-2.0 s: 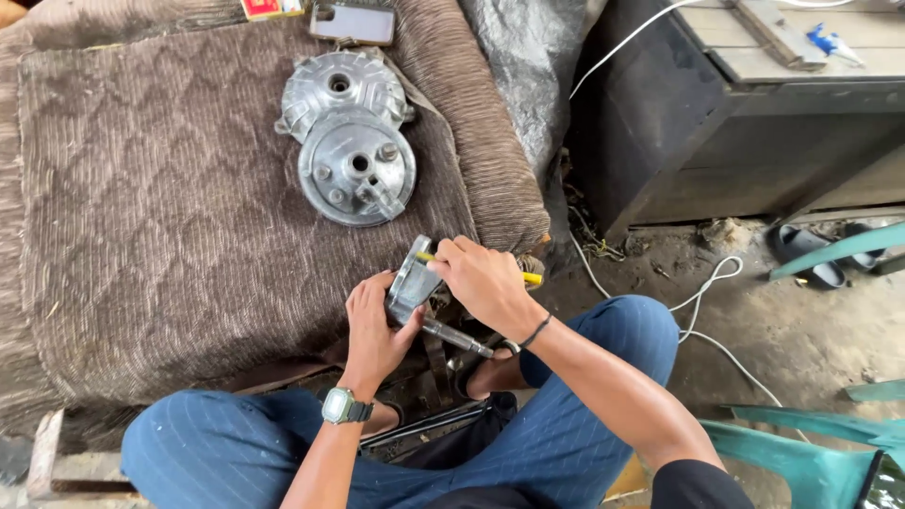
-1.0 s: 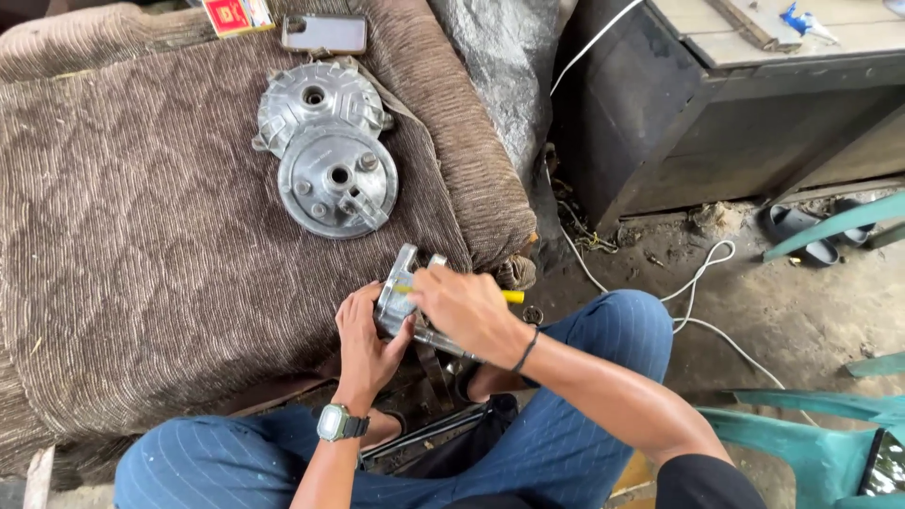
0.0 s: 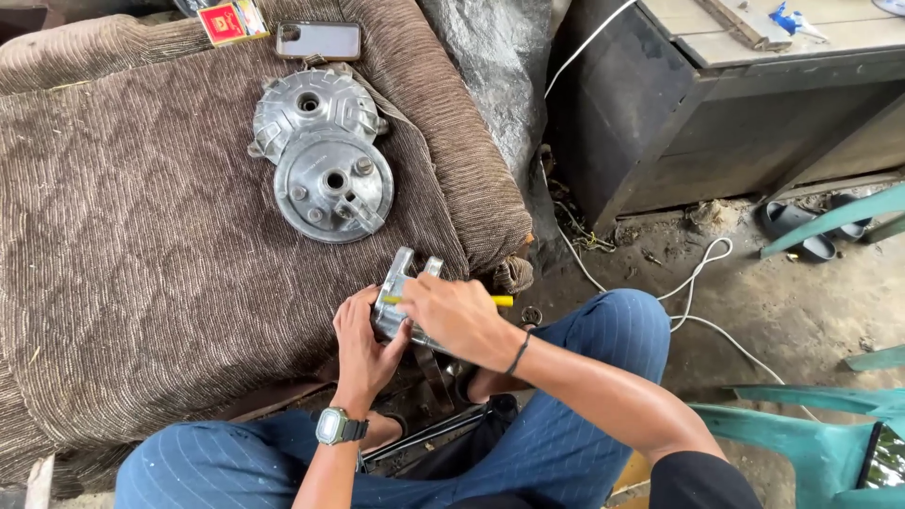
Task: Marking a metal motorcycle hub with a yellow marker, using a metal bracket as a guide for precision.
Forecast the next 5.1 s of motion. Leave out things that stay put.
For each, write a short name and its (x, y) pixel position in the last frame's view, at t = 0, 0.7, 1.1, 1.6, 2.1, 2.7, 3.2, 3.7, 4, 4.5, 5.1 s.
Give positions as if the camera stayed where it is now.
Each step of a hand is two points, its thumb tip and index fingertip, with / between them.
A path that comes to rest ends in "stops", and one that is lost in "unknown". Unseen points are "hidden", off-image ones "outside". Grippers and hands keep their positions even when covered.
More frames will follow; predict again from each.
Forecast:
right hand: (406, 305)/(413, 305) (411, 287)/(422, 292) (413, 289)/(425, 288) (407, 298)/(418, 304) (414, 291)/(425, 297) (416, 289)/(427, 295) (407, 300)/(417, 302) (412, 295)/(425, 297) (414, 289)/(425, 296) (406, 297)/(421, 304) (402, 313)/(418, 315)

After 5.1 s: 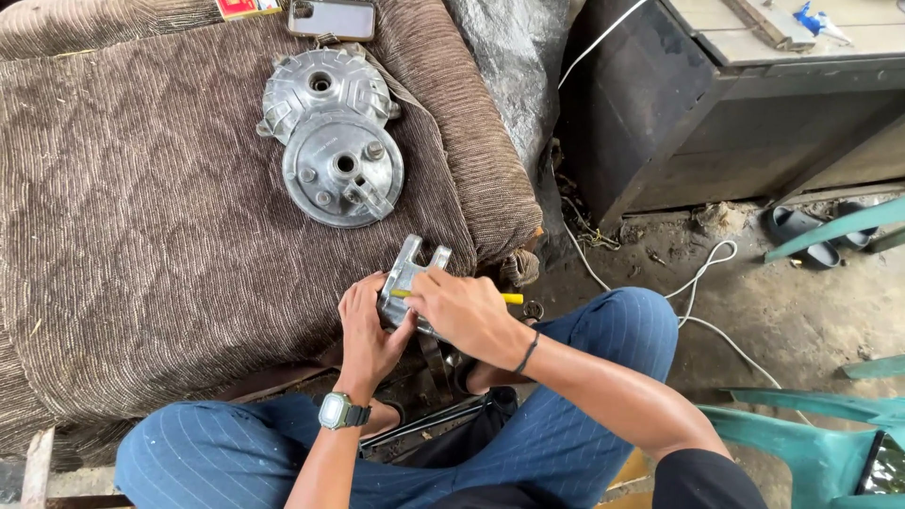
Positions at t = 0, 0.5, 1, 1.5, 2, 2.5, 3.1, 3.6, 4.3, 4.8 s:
yellow marker-like tool: (457, 296) (475, 270) (458, 296) (474, 275) (459, 296) (474, 273) (472, 273) (459, 291) (461, 296) (482, 272)
right hand: (410, 299)/(425, 302) (430, 268)/(444, 270) (412, 298)/(426, 301) (428, 274)/(442, 275) (414, 295)/(426, 305) (428, 272)/(442, 274) (423, 275)/(438, 276) (409, 294)/(425, 296) (413, 300)/(430, 299) (434, 272)/(449, 269)

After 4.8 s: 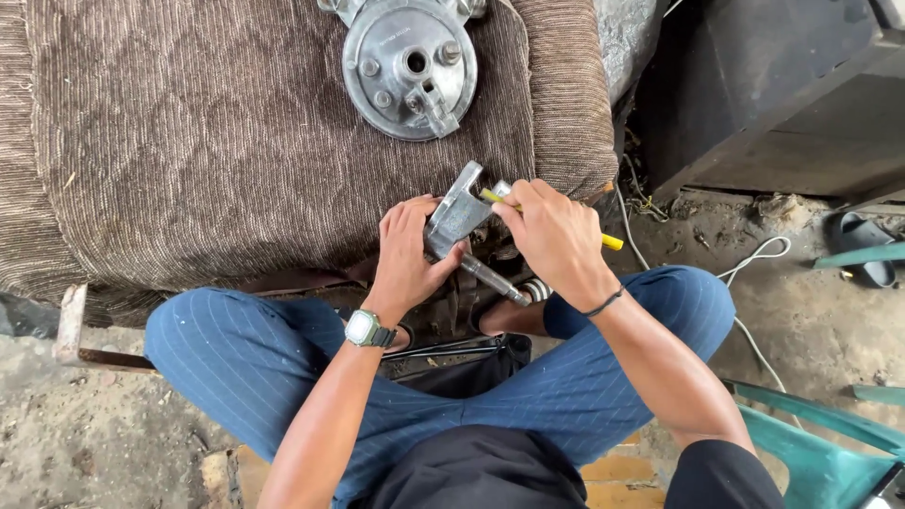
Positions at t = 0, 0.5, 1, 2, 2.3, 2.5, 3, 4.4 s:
yellow marker-like tool: (552, 219) (521, 246) (542, 220) (540, 218) (533, 223) (512, 239) (550, 190) (548, 183)
right hand: (499, 208)/(514, 208) (469, 240)/(484, 242) (489, 211)/(503, 212) (488, 208)/(502, 210) (476, 210)/(491, 216) (461, 238)/(478, 238) (497, 200)/(510, 200) (483, 201)/(518, 192)

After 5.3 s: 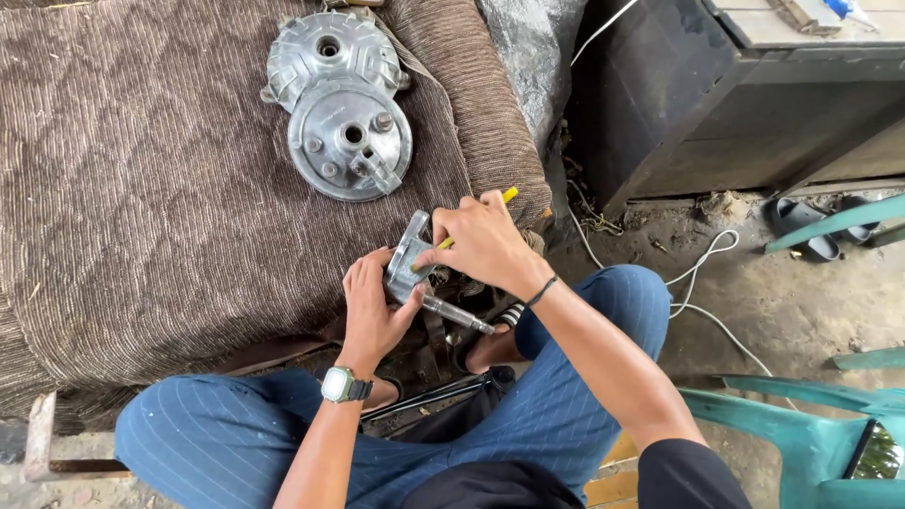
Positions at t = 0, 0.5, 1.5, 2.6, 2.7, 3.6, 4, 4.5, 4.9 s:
yellow marker-like tool: (465, 230) (483, 212) (466, 227) (461, 232) (477, 217) (472, 224) (454, 239) (475, 219) (480, 218)
right hand: (412, 265)/(442, 244) (432, 242)/(461, 226) (413, 261)/(447, 243) (407, 265)/(441, 247) (422, 246)/(454, 232) (414, 256)/(448, 241) (402, 277)/(435, 254) (422, 248)/(454, 231) (424, 248)/(459, 235)

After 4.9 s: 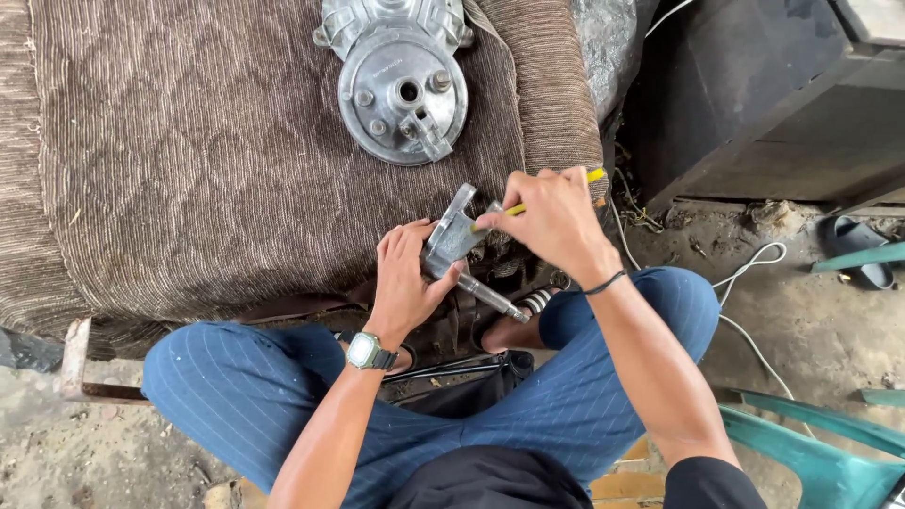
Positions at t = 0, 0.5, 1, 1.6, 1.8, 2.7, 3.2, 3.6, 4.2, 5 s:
yellow marker-like tool: (537, 201) (517, 218) (528, 208) (540, 200) (535, 214) (475, 147) (471, 167) (476, 207) (501, 202) (496, 197)
forked metal bracket with shaft: (455, 238) (454, 239) (454, 239) (455, 238) (457, 249) (453, 266) (450, 264) (459, 287) (455, 259) (442, 242)
round metal motorcycle hub: (397, 66) (397, 66) (397, 66) (397, 66) (397, 66) (396, 68) (405, 93) (405, 132) (406, 140) (406, 140)
left hand: (462, 265)/(436, 233) (462, 266)/(436, 235) (461, 267)/(438, 237) (460, 264)/(438, 245) (462, 274)/(442, 254) (459, 286)/(433, 259) (453, 290)/(429, 266) (465, 306)/(439, 283) (459, 285)/(429, 264) (436, 270)/(420, 233)
right hand: (473, 226)/(511, 216) (454, 241)/(491, 233) (465, 228)/(505, 220) (475, 222)/(516, 213) (471, 236)/(510, 228) (417, 157)/(456, 137) (433, 177)/(460, 177) (437, 223)/(467, 222) (475, 205)/(488, 215) (471, 195)/(476, 203)

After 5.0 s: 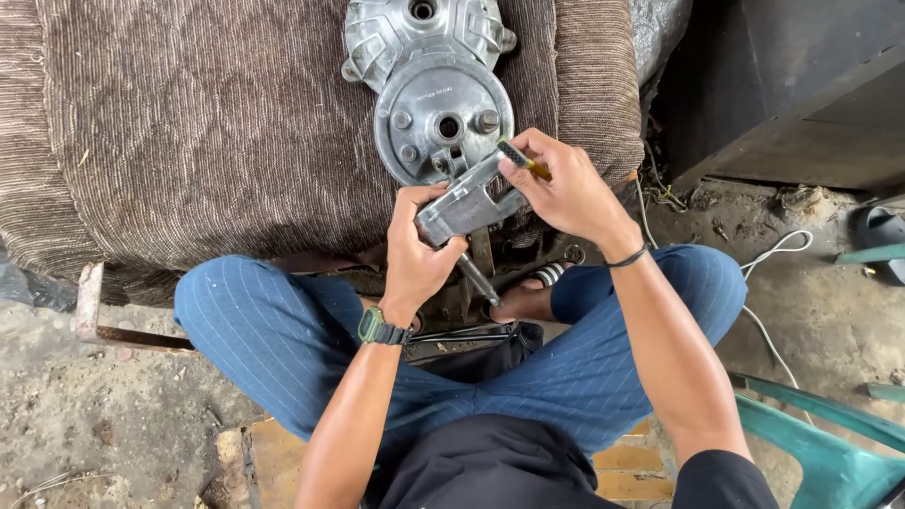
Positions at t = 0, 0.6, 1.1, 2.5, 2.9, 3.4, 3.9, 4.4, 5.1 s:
yellow marker-like tool: (527, 163) (480, 155) (472, 134) (550, 176) (541, 197) (551, 182) (548, 163) (526, 183) (543, 143)
forked metal bracket with shaft: (465, 208) (470, 230) (473, 215) (467, 215) stops
left hand: (456, 236)/(442, 196) (488, 254)/(449, 249) (504, 236)/(458, 238) (489, 244)/(447, 236) (494, 255)/(445, 237) (496, 262)/(445, 234) (505, 253)/(428, 190) stops
right hand: (501, 159)/(504, 167) (452, 181)/(481, 160) (438, 177)/(480, 144) (501, 176)/(511, 176) (502, 212)/(508, 215) (510, 200)/(520, 205) (492, 187)/(516, 184) (473, 224)/(502, 204) (485, 190)/(530, 167)

